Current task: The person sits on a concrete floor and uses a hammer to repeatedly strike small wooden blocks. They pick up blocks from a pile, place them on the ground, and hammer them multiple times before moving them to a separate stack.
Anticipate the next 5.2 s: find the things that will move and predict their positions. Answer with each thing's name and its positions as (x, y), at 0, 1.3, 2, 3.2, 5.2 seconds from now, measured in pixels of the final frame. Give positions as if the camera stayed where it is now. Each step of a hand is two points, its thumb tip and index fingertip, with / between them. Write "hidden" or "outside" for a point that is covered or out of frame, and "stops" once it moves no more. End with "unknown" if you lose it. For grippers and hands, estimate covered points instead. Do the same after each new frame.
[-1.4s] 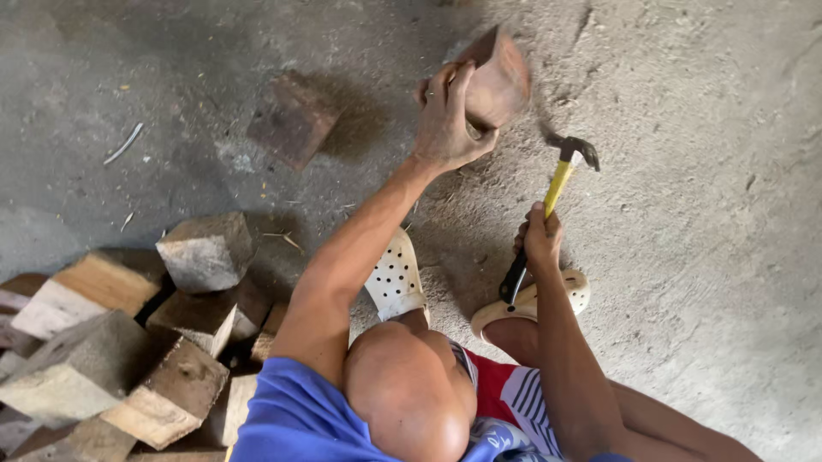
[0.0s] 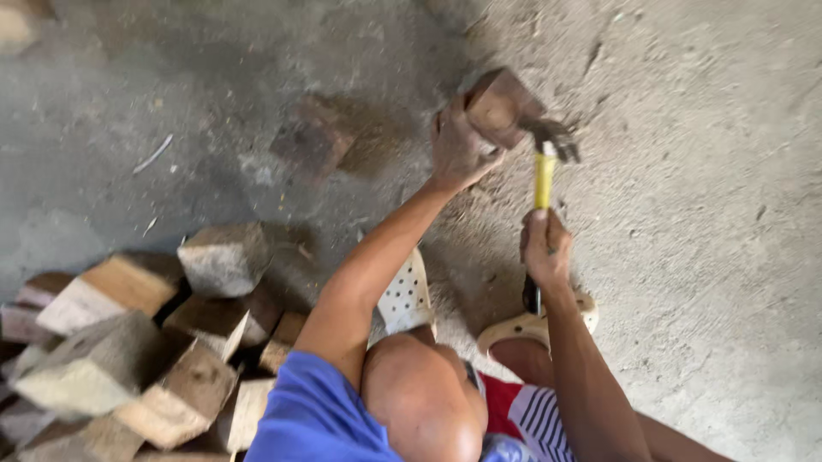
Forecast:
claw hammer with yellow and black handle: (543, 199) (552, 214) (523, 192) (547, 170) hidden
reddish-brown wooden block: (503, 108) (496, 61) (501, 117) (521, 100) (409, 157)
left hand: (509, 143)/(468, 88) (498, 102)/(453, 42) (498, 147)/(468, 93) (507, 152)/(491, 89) (12, 315)/(23, 335)
right hand: (541, 208)/(528, 222) (533, 225)/(537, 227) (506, 202)/(512, 207) (527, 190)/(522, 202) (487, 139)/(522, 96)

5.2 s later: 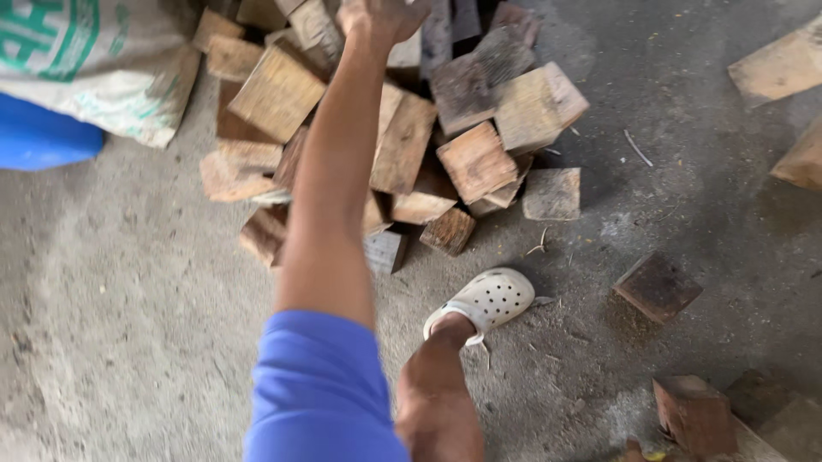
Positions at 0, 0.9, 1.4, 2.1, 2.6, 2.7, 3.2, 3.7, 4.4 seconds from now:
large pale wooden block: hidden (574, 304) (596, 392) (534, 390) (531, 385) (528, 388) (486, 385) (499, 396) (515, 379)
left hand: outside (535, 357)/(592, 314) (566, 396)/(582, 342) (534, 354)/(551, 330) (537, 367)/(545, 342) (533, 354)/(543, 343) (445, 379)/(506, 349) (459, 405)/(505, 345) (494, 408)/(534, 353)
right hand: (609, 419)/(643, 438) outside/(709, 379) (576, 439)/(655, 447) (535, 432)/(593, 428) (525, 426)/(571, 402) (547, 444)/(606, 438) (512, 430)/(552, 424) (534, 434)/(581, 421) (569, 377)/(564, 362)

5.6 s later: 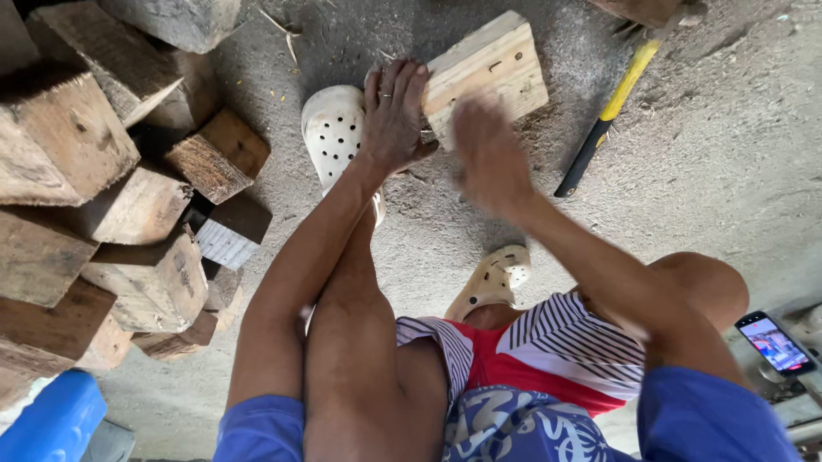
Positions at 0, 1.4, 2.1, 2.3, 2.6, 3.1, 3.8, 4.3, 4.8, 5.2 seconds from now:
claw hammer with yellow and black handle: (615, 105) (615, 105) (678, 253) (663, 313) (662, 336) (661, 331) (664, 330) (650, 315) (641, 287) (670, 335)
large pale wooden block: (485, 77) (470, 82) (433, 210) (405, 246) (417, 261) (412, 273) (402, 255) stops
left hand: (438, 152)/(421, 67) (426, 155)/(412, 56) (409, 232)/(465, 214) (387, 259)/(432, 261) (415, 259)/(448, 272) (418, 250)/(439, 256) (712, 282)/(808, 231) (484, 88)/outside (643, 320)/(804, 234) (508, 116)/(540, 56)
right hand: (455, 173)/(471, 114) (457, 177)/(444, 141) (599, 227)/(643, 193) (566, 311)/(608, 264) (591, 321)/(618, 297) (588, 321)/(595, 308) (601, 289)/(620, 274) (581, 291)/(602, 271) (590, 250)/(610, 234) (605, 290)/(614, 275)

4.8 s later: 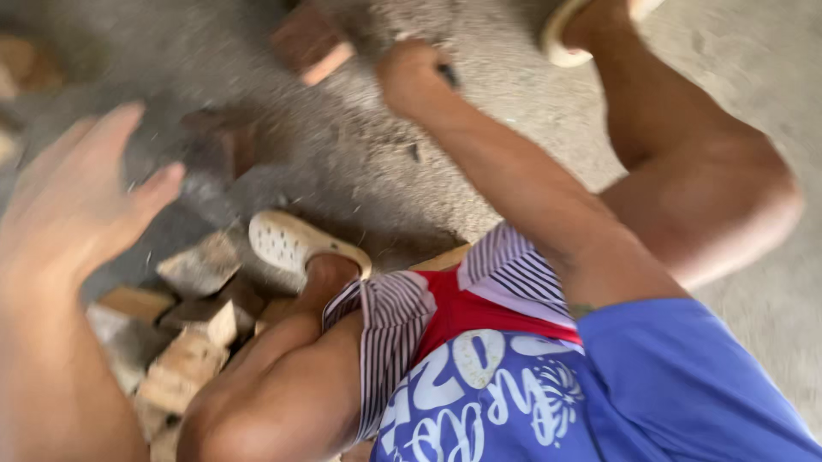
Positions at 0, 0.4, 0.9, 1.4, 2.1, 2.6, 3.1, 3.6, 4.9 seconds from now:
claw hammer with yellow and black handle: (430, 67) (417, 68) (416, 101) (422, 104) (411, 96) (405, 115) outside outside outside
dark brown wooden block: (224, 141) (224, 141) (224, 141) (224, 141) (224, 141) (229, 137) (236, 133) (243, 128) (191, 131)
orange-tan wooden block: hidden hidden hidden outside (42, 36) (154, 78) (152, 62) stops
left hand: (174, 176)/(125, 106) (194, 186)/(183, 161) (244, 63)/(205, 34) outside (27, 90)/(46, 73) (187, 135)/(162, 108) (230, 173)/(183, 109) (222, 163)/(175, 97) (204, 159)/(171, 104)
right hand: (421, 100)/(419, 76) (458, 92)/(454, 78) (431, 133)/(424, 85) (443, 138)/(435, 103) (426, 126)/(419, 84) (425, 165)/(428, 158) (161, 23)/outside outside outside

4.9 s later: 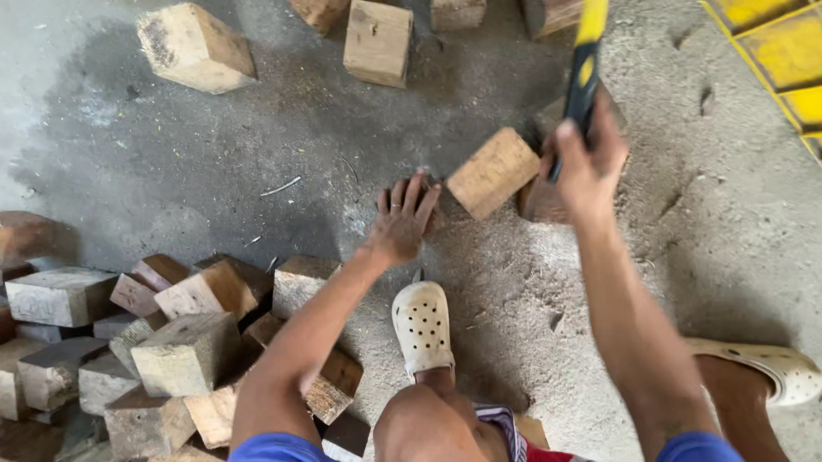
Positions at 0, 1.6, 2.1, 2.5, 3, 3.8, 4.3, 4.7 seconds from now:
claw hammer with yellow and black handle: (588, 45) outside (641, 162) (711, 7) (683, 147) (703, 3) (648, 56) outside
dark brown wooden block: (426, 205) (421, 211) (421, 211) (421, 211) (421, 211) (429, 198) (434, 189) (491, 182)
orange-tan wooden block: (493, 172) (493, 172) (496, 280) (497, 329) stops
beige wooden block: (378, 42) (470, 93) (510, 228) (526, 278) stops
brown wooden block with a dark knot: (319, 12) (439, 38) (504, 174) (533, 224) stops
gray wooden block: hidden outside (498, 118) (543, 166) stops
pinkish-beige wooden block: (457, 13) (500, 0) (563, 143) (603, 190) stops
reddish wooden block with a protruding stub: (551, 15) (551, 15) (551, 15) (551, 15) (551, 15) (551, 15) (602, 60) (624, 57)
rough-ended brown wooden block: hidden hidden hidden outside (458, 74) (561, 141) (583, 111) (583, 111)
light tan wooden block: hidden hidden hidden outside (535, 10) (622, 106) (653, 105) (653, 105)
left hand: (416, 229)/(435, 183) (394, 14)/outside (483, 128)/(480, 92) outside (455, 98)/(442, 28) (524, 179)/(560, 111) (427, 234)/(427, 171) (485, 237)/(497, 180)
right hand: (565, 122)/(583, 82) (589, 31)/outside (660, 239)/(670, 200) (683, 108)/(719, 70) (637, 153)/(639, 106) (690, 68)/(719, 27) (673, 124)/(682, 86) outside

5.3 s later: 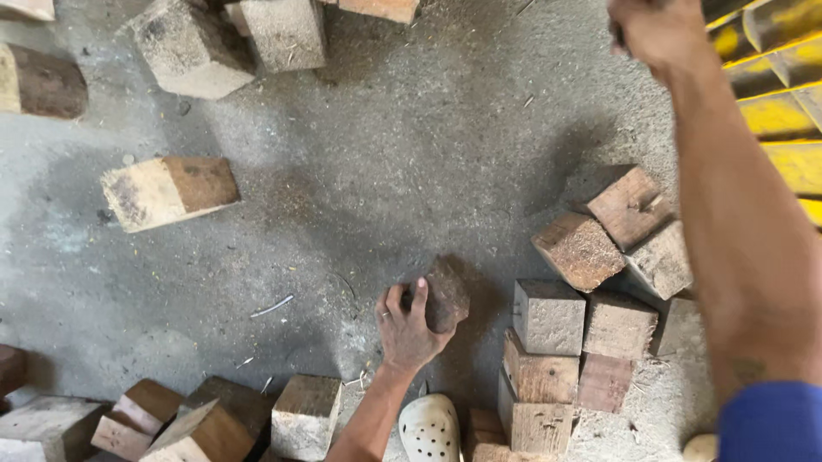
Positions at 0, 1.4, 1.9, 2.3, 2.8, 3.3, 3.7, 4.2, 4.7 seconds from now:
claw hammer with yellow and black handle: hidden hidden (603, 246) (582, 259) (560, 272) (486, 198) (431, 141) (601, 90) (652, 179)
dark brown wooden block: (441, 294) (443, 269) (449, 249) (452, 275) (446, 263) (454, 265) (451, 252) (438, 278) (438, 278)
olive-gray wooden block: hidden hidden hidden (540, 96) (545, 209) (519, 205) stops
salmon-brown wooden block: (379, 9) (379, 9) (379, 9) (379, 9) (379, 9) (379, 9) (259, 221) (301, 242) (439, 234)
gray-pink wooden block: hidden hidden hidden hidden hidden hidden (337, 151) (356, 199) (503, 199)
left hand: (451, 320)/(421, 281) (457, 295)/(424, 256) (460, 278)/(428, 227) (464, 296)/(428, 245) (461, 289)/(425, 231) (464, 290)/(433, 242) (469, 280)/(429, 228) (309, 224)/(271, 219) (446, 202)/(417, 183)

